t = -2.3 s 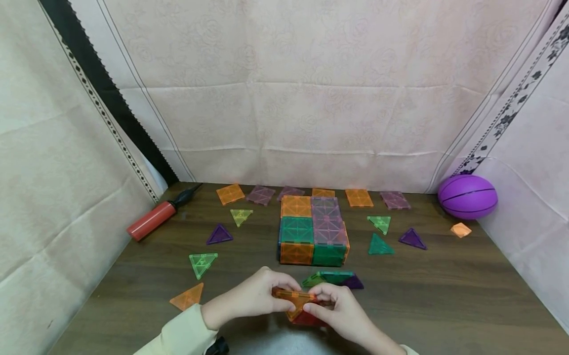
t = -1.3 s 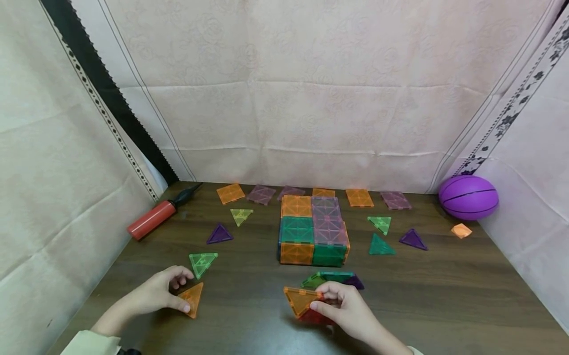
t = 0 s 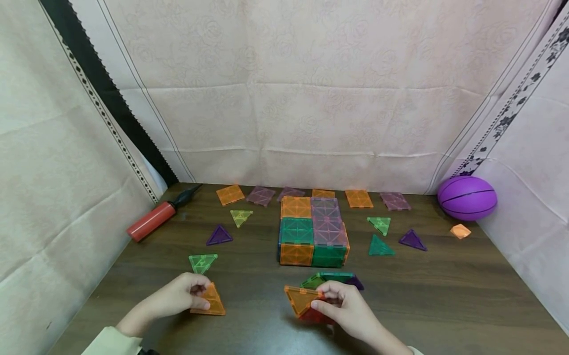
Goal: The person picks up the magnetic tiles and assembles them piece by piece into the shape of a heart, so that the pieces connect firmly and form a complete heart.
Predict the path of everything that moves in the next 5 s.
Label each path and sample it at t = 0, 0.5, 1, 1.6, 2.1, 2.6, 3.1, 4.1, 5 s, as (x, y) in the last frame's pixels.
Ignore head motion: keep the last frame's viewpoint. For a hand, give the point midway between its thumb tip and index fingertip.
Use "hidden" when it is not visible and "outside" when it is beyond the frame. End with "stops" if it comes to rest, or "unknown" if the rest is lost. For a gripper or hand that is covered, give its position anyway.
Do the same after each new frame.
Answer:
joined orange and red triangle tiles: (306, 304) (305, 302) (306, 304) (313, 310) (320, 314) (320, 314) (320, 315) (324, 317) (324, 317)
orange triangle tile: (210, 302) (256, 305) (281, 307) (290, 310) (298, 314) stops
left hand: (208, 301) (252, 306) (278, 310) (289, 315) (298, 318) (299, 319) (301, 318) (214, 256) (204, 265)
right hand: (310, 301) (309, 300) (309, 301) (320, 311) (330, 317) (329, 317) (330, 316) (378, 238) (372, 244)

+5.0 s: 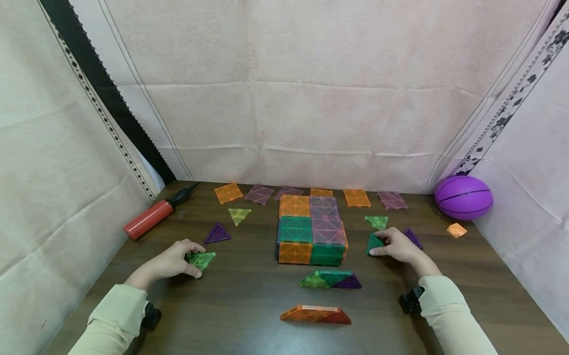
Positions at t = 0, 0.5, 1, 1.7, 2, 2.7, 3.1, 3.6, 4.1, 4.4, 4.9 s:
light green triangle tile: (202, 260) (202, 260) (204, 262) (242, 254) (263, 255) (295, 267) (298, 268) (304, 275) (305, 270) stops
dark green triangle tile: (375, 245) (376, 244) (382, 252) (369, 247) (342, 263) (316, 274) (316, 276) (320, 285) (324, 283) stops
left hand: (203, 264) (202, 261) (206, 260) (241, 248) (261, 250) (293, 263) (297, 264) (302, 268) (257, 233) (229, 219) (220, 224)
right hand: (370, 243) (372, 242) (380, 245) (369, 238) (342, 252) (315, 266) (314, 267) (312, 269) (319, 267) (322, 265) (323, 264)

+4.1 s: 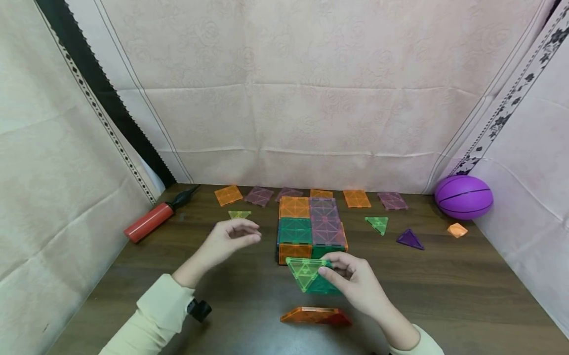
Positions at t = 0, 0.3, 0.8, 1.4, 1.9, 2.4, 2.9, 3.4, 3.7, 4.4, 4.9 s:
light green triangle tile: (304, 271) (306, 270) (308, 269) (309, 269) (309, 268) (308, 266) (307, 265) (304, 268) (301, 270) (299, 274) (273, 265)
dark green triangle tile: (322, 284) (324, 283) (325, 282) (326, 283) (327, 281) (326, 280) (325, 279) (321, 281) (319, 282) (316, 283) (294, 270)
purple triangle tile: (217, 236) (217, 236) (219, 237) (220, 234) (220, 234) (220, 239) (243, 252) (275, 274) (281, 279) (279, 284) (255, 276)
left hand: (257, 235) (228, 221) (220, 226) (219, 233) (221, 233) (219, 232) (242, 244) (276, 265) (283, 270) (289, 276) (264, 267)

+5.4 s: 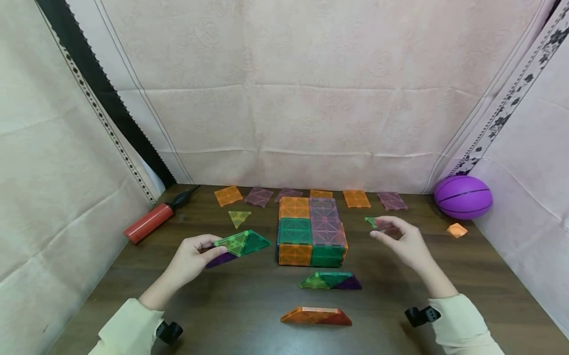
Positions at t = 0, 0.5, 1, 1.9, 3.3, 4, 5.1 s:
purple triangle tile: (409, 239) (409, 239) (408, 238) (409, 236) (408, 236) (407, 235) (396, 227)
yellow triangle tile: (238, 217) (238, 217) (238, 217) (238, 217) (235, 223) (230, 227) (211, 212)
left hand: (225, 248) (222, 247) (224, 251) (227, 254) (230, 224) (226, 229) (211, 206)
right hand: (371, 227) (402, 225) (406, 231) (405, 234) (404, 234) (403, 234) (395, 217)

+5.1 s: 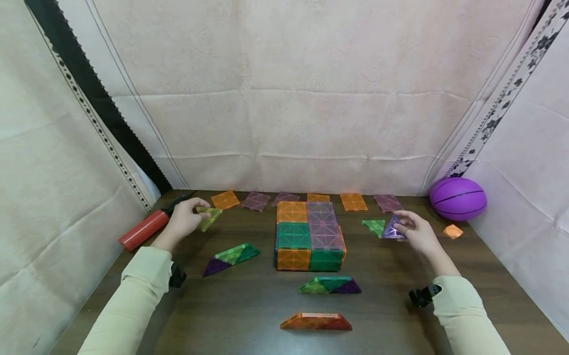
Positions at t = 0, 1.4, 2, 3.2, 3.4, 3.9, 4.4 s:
purple triangle tile: (395, 230) (318, 263) (313, 276) (292, 270) stops
yellow triangle tile: (209, 217) (287, 265) (295, 279) (276, 280) stops
left hand: (209, 211) (286, 260) (298, 275) (279, 270) stops
right hand: (392, 219) (313, 252) (305, 266) (364, 205) (370, 206) (373, 218) (373, 231)

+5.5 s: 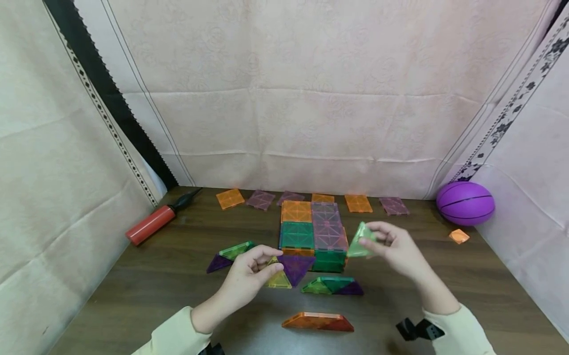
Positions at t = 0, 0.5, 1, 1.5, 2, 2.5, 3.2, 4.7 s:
purple triangle tile: (295, 267) (302, 271) (300, 277) (291, 288) (258, 274) (251, 280) stops
yellow triangle tile: (279, 279) (285, 281) (281, 286) (273, 297) (243, 285) (237, 288) (233, 289) hidden
light green triangle tile: (362, 244) (320, 282) (316, 289) (311, 291) (280, 274) (270, 279) stops
translucent purple square tile: (394, 206) (394, 206) (394, 206) (394, 206) (394, 206) (394, 206) (388, 203) (386, 218)
left hand: (281, 261) (286, 264) (286, 271) (283, 290) (251, 280) (243, 286) (241, 290) (270, 280)
right hand: (358, 237) (320, 276) (309, 283) (300, 289) (341, 233) (382, 205) (385, 209) (387, 222)

